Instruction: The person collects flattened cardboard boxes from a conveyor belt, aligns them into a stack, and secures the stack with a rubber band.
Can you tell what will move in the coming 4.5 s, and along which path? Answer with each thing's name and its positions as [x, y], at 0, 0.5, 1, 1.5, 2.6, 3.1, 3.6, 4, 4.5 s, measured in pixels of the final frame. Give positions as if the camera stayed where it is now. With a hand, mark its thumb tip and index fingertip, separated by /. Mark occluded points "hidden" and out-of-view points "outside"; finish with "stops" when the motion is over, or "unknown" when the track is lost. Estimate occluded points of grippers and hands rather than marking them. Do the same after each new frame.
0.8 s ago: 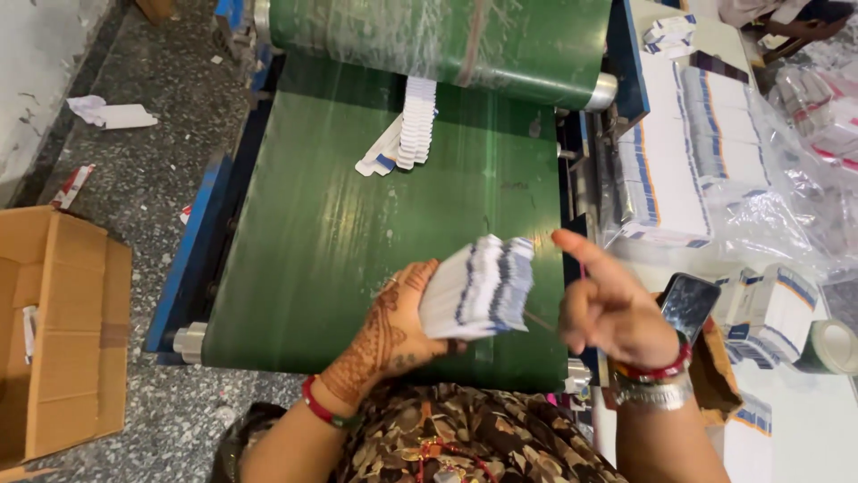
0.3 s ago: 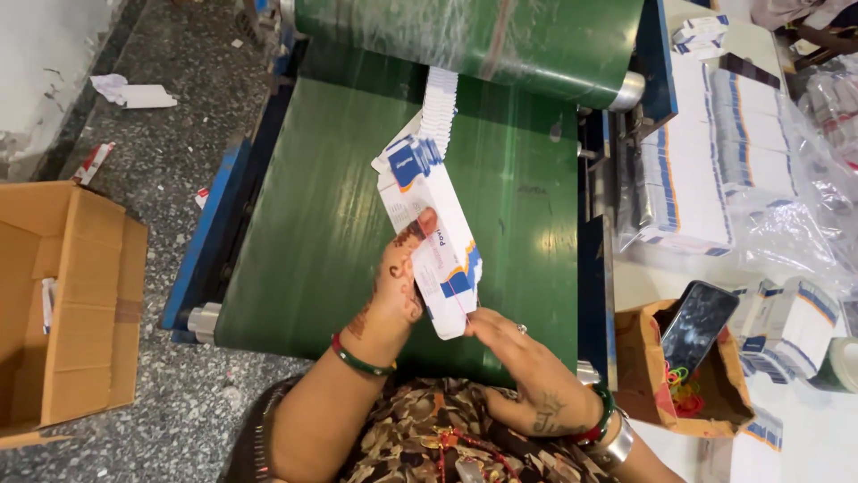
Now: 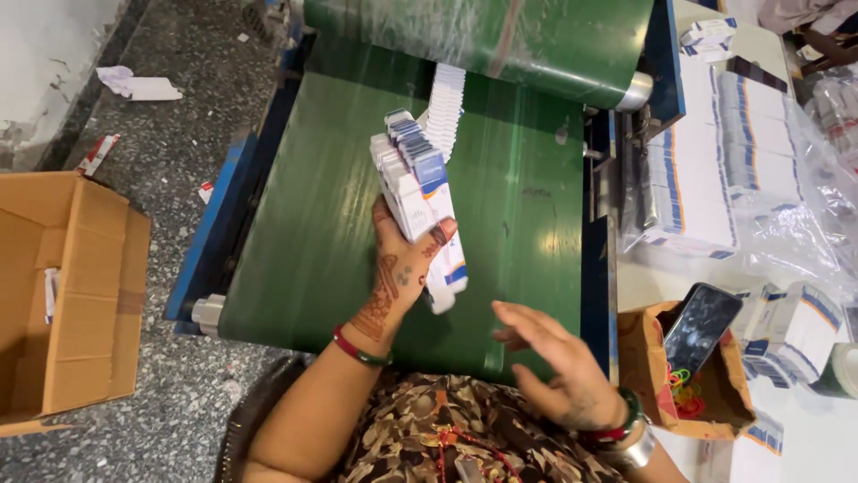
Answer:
stack of flattened white cartons with blue and orange stripes: [420, 201] [458, 270] [420, 288] [362, 310] outside [848, 454] outside outside hidden
overlapping row of flattened white cartons: [444, 110] [444, 110] [444, 110] [444, 110] [437, 130] [406, 134] [422, 146] [427, 156] [431, 152]
left hand: [450, 230]/[406, 188] [441, 284]/[388, 214] [526, 317]/[532, 299] [532, 344]/[534, 309] [416, 224]/[378, 174] [398, 215]/[360, 184] [396, 208]/[373, 190] [406, 218]/[396, 205] [429, 154]/[422, 152]
right hand: [518, 368]/[500, 310] [535, 258]/[552, 206] [474, 296]/[486, 229] [461, 319]/[474, 238] outside [799, 460]/outside [657, 313]/[665, 301] [463, 212]/[463, 201] [445, 160]/[423, 160]

